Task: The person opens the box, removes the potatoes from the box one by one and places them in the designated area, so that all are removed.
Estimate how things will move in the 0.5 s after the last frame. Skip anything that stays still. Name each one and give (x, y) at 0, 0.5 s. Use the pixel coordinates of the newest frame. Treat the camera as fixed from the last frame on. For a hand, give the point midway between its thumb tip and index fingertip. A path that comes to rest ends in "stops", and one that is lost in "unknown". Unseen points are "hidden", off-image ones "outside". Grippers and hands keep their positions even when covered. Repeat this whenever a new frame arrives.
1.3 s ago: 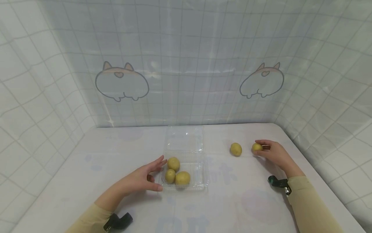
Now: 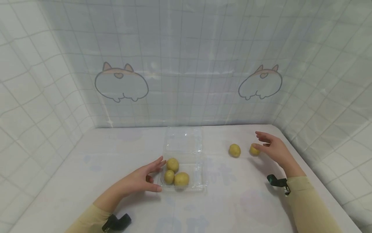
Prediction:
right hand: (251, 139) (237, 138)

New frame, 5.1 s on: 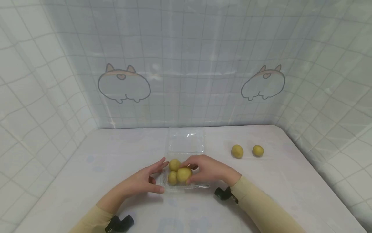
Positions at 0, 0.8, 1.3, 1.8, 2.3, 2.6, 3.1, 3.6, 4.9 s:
large oval yellow potato: (184, 174) (188, 164) (199, 153) (211, 149) (225, 147) (233, 144) (245, 142) (260, 142) (278, 148)
right hand: (178, 177) (181, 167) (191, 155) (204, 151) (219, 148) (227, 145) (239, 142) (256, 141) (275, 148)

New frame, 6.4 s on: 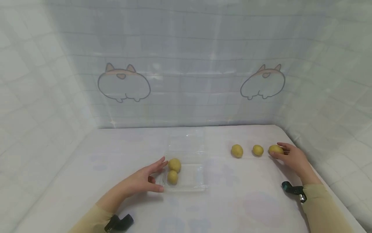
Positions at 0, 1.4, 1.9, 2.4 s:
right hand: (272, 149) (264, 133) (242, 130) (214, 135)

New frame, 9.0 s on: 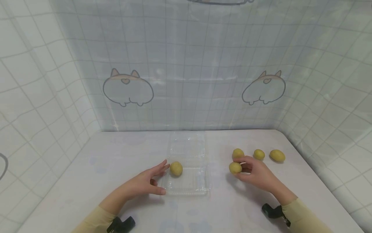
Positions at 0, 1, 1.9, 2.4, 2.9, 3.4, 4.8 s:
small yellow potato: (235, 168) (245, 173) stops
right hand: (230, 170) (242, 176) (242, 178) (242, 177) (244, 166) (232, 158) (178, 164)

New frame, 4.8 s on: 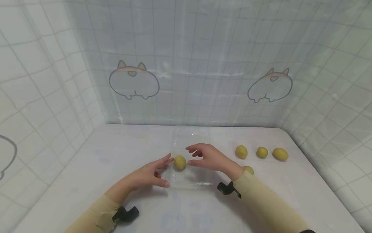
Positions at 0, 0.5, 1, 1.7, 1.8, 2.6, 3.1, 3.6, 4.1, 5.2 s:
round yellow potato: (180, 162) (180, 162) (180, 164) (179, 166) (179, 167) (180, 163) (183, 158) (197, 154) (218, 154) (247, 156)
right hand: (182, 158) (178, 163) (176, 166) (173, 169) (172, 170) (173, 165) (176, 161) (190, 157) (211, 156) (241, 157)

